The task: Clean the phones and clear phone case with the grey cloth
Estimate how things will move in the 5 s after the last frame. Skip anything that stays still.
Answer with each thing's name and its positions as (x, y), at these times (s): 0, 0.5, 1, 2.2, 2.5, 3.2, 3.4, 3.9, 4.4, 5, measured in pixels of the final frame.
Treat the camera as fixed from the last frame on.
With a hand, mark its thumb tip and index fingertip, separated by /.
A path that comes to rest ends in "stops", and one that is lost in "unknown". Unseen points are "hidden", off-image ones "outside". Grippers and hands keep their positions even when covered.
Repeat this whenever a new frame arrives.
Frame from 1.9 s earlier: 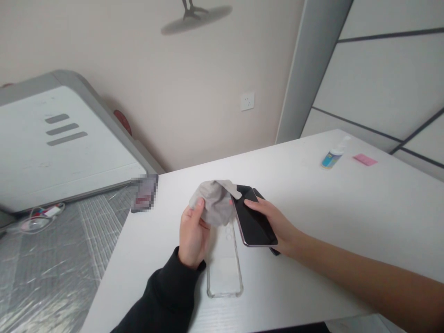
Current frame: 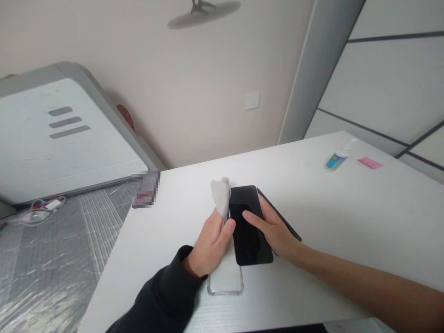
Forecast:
grey cleaning cloth: (221, 196) (236, 206) (240, 209) (239, 209) (242, 213) (225, 199) (231, 204) (233, 207) (234, 216) (226, 225)
lilac-backed smartphone: (250, 225) (260, 202) (268, 194) (264, 197) (267, 193) (251, 219) (256, 209) (257, 204) (257, 207) (252, 214)
left hand: (231, 219)/(238, 196) (244, 239)/(252, 206) (242, 234)/(255, 209) (249, 241)/(259, 207) (247, 241)/(261, 213) (229, 223)/(242, 200) (227, 220)/(246, 213) (226, 225)/(249, 219) (236, 231)/(244, 238) (242, 224)/(228, 231)
right hand: (241, 211)/(238, 195) (257, 188)/(256, 182) (265, 180)/(267, 176) (259, 183)/(260, 180) (263, 179)/(266, 177) (245, 205)/(243, 191) (251, 195)/(250, 185) (251, 191)/(251, 184) (251, 192)/(250, 187) (247, 201)/(246, 190)

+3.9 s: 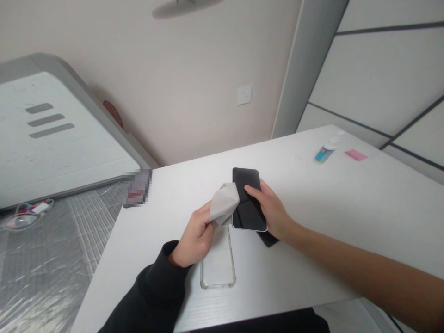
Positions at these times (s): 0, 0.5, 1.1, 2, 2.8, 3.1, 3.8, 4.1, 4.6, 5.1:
grey cleaning cloth: (224, 203) (224, 212) (218, 221) (204, 209) (200, 210) (199, 207) (198, 201) (195, 204) (203, 212) (203, 212)
lilac-backed smartphone: (248, 199) (248, 202) (243, 209) (232, 218) (229, 210) (228, 210) (231, 199) (230, 202) stops
left hand: (218, 221)/(240, 214) (226, 227)/(235, 233) (233, 219)/(220, 227) (218, 203)/(213, 209) (209, 194)/(210, 200) unknown
right hand: (242, 186)/(242, 180) (242, 187)/(241, 182) (238, 197)/(238, 186) (231, 204)/(223, 212) (236, 191)/(220, 229) (236, 191)/(222, 229) (244, 186)/(222, 211) (242, 188)/(220, 212) (240, 194)/(221, 221) (240, 190)/(221, 217)

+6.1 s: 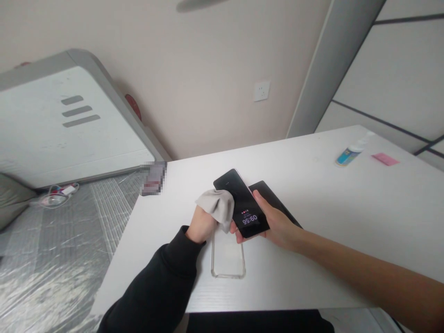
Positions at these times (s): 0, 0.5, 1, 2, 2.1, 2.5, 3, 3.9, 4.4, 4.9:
grey cleaning cloth: (217, 206) (213, 204) (214, 204) (214, 205) (214, 206) (206, 198) (209, 200) (204, 195) (217, 204) (230, 212)
right hand: (249, 189)/(231, 219) (250, 188)/(231, 221) (250, 190)/(231, 220) (250, 190)/(231, 219) (250, 189)/(231, 218) (247, 192)/(229, 226) (250, 191)/(228, 223) (252, 190)/(228, 226) (253, 188)/(233, 222) (254, 186)/(229, 196)

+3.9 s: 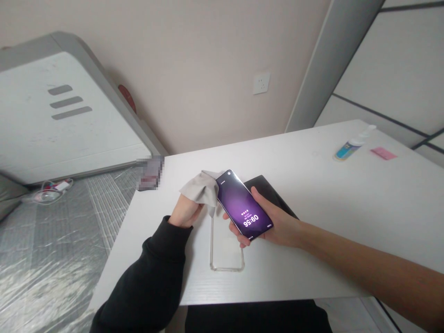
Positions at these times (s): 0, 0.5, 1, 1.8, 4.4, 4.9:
grey cleaning cloth: (202, 190) (216, 198) (229, 207) (243, 218) (230, 214) (230, 210)
lilac-backed smartphone: (242, 204) (244, 200) (246, 199) (246, 195) (262, 196) (254, 206)
right hand: (251, 184)/(227, 220) (252, 182)/(232, 216) (253, 180)/(228, 191) (261, 185)/(227, 186) (264, 170)/(259, 182) (248, 192)/(251, 199)

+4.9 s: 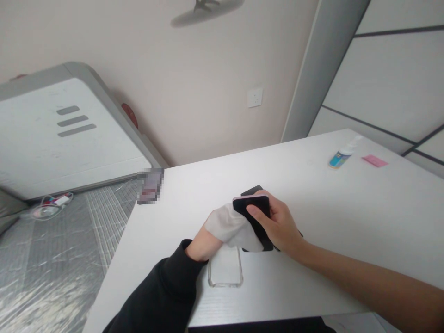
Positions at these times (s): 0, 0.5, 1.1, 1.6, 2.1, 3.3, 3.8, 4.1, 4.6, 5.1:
grey cleaning cloth: (229, 223) (229, 219) (218, 213) (215, 213) (220, 211) (209, 199) (214, 205) (216, 208) (214, 206) (214, 205)
lilac-backed smartphone: (253, 217) (240, 208) (227, 204) (231, 209) (226, 199) (227, 194) (231, 188) (230, 190) (229, 201) (226, 202)
right hand: (246, 204)/(250, 210) (260, 188)/(252, 196) (242, 206)/(242, 226) (233, 219)/(236, 227) (240, 205)/(236, 208) (242, 208)/(237, 199) (246, 204)/(242, 193) (242, 208)/(239, 195) (241, 215)/(236, 187) (241, 216)/(233, 193)

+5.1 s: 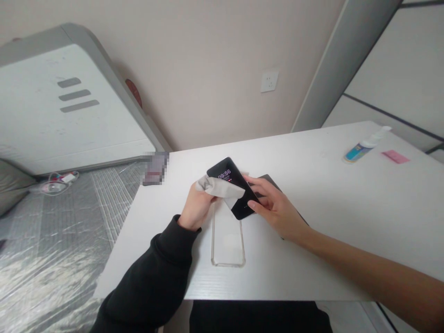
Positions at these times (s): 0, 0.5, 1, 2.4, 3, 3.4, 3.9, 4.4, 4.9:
grey cleaning cloth: (221, 190) (218, 191) (220, 192) (219, 195) (216, 189) (231, 196) (235, 199) (222, 187) (216, 191)
lilac-backed smartphone: (233, 188) (236, 191) (238, 192) (237, 195) (238, 191) (237, 190) (240, 187) (239, 194) (246, 193)
left hand: (229, 184)/(224, 181) (224, 189)/(222, 185) (227, 192)/(227, 190) (231, 198)/(228, 188) (235, 195)/(230, 179) (240, 192)/(233, 182) (251, 199)/(246, 189) (229, 184)/(226, 175) (231, 186)/(229, 179)
right hand: (247, 202)/(241, 179) (251, 197)/(240, 179) (245, 209)/(242, 178) (243, 210)/(238, 178) (244, 209)/(240, 174) (242, 210)/(241, 175) (247, 208)/(248, 173) (243, 212)/(243, 179) (257, 192)/(234, 203)

